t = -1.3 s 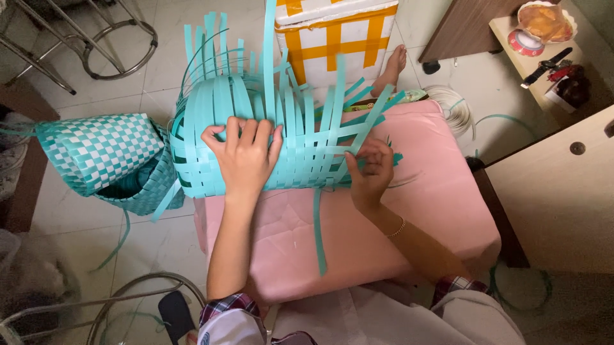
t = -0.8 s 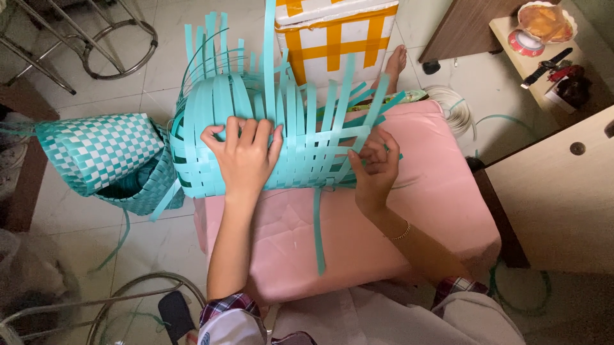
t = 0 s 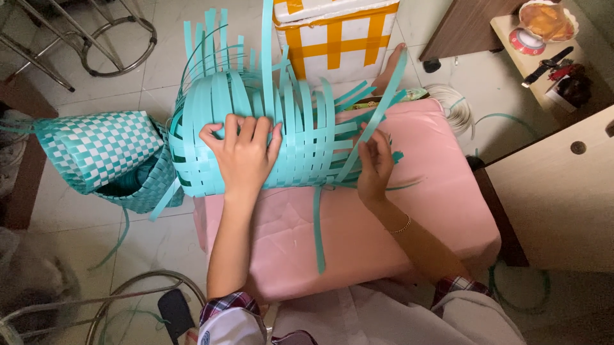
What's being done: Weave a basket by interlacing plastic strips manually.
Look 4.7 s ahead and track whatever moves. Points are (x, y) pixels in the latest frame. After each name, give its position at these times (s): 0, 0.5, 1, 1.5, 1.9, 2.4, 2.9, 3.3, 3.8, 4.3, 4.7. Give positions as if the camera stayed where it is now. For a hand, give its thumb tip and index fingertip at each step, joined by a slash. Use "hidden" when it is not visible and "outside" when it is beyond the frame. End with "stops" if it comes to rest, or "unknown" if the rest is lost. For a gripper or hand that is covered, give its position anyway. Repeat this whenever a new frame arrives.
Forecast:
unfinished turquoise plastic-strip basket: (264, 136) (264, 136) (263, 137) (263, 139) (256, 146) (252, 149) (254, 149) (253, 149) (251, 154) stops
left hand: (273, 120)/(265, 135) (272, 121)/(264, 134) (274, 122)/(267, 135) (275, 125)/(269, 135) (314, 137)/(323, 119) (324, 147)/(322, 147) (331, 151)/(325, 148) (330, 150)/(332, 137) (336, 151)/(335, 134) (330, 145)/(322, 145) (328, 150)/(319, 152)
right hand: (363, 140)/(363, 127) (357, 140)/(359, 128) (357, 137)/(339, 133) (346, 146)/(344, 126) (339, 154)/(343, 132) (335, 162)/(334, 143) (337, 163)/(351, 159) (337, 161)/(350, 161) (341, 165)/(348, 145) (343, 161)/(355, 135) (340, 164)/(346, 144)

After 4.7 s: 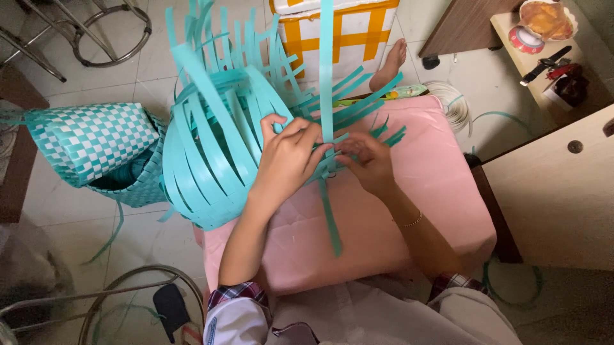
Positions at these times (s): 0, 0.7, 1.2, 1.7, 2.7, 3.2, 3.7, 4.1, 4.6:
left hand: (326, 143)/(317, 144) (312, 143)/(303, 150) (325, 151)/(317, 151) (321, 151)/(315, 150) (312, 180)/(321, 163) (301, 209)/(306, 202) (308, 186)/(290, 174) (301, 183)/(297, 176) (298, 180)/(294, 179)
right hand: (337, 157)/(344, 137) (334, 157)/(334, 153) (335, 153)/(335, 145) (348, 152)/(347, 149) (305, 139)/(309, 141) (280, 125)/(276, 124) (274, 138)/(277, 120) (286, 127)/(285, 110) (297, 142)/(279, 94)

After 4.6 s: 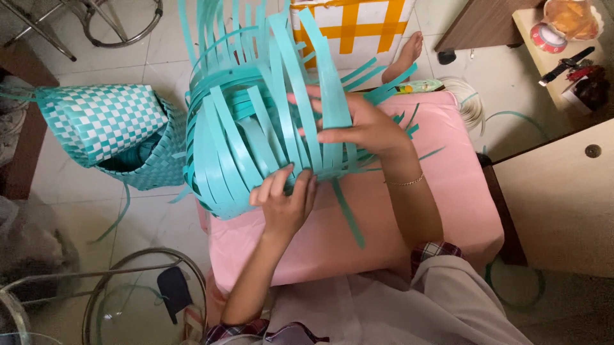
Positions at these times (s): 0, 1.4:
unfinished turquoise plastic-strip basket: (271, 134) (274, 119)
left hand: (312, 176)/(307, 174) (302, 173)/(281, 163)
right hand: (316, 137)/(300, 84) (343, 89)/(354, 46)

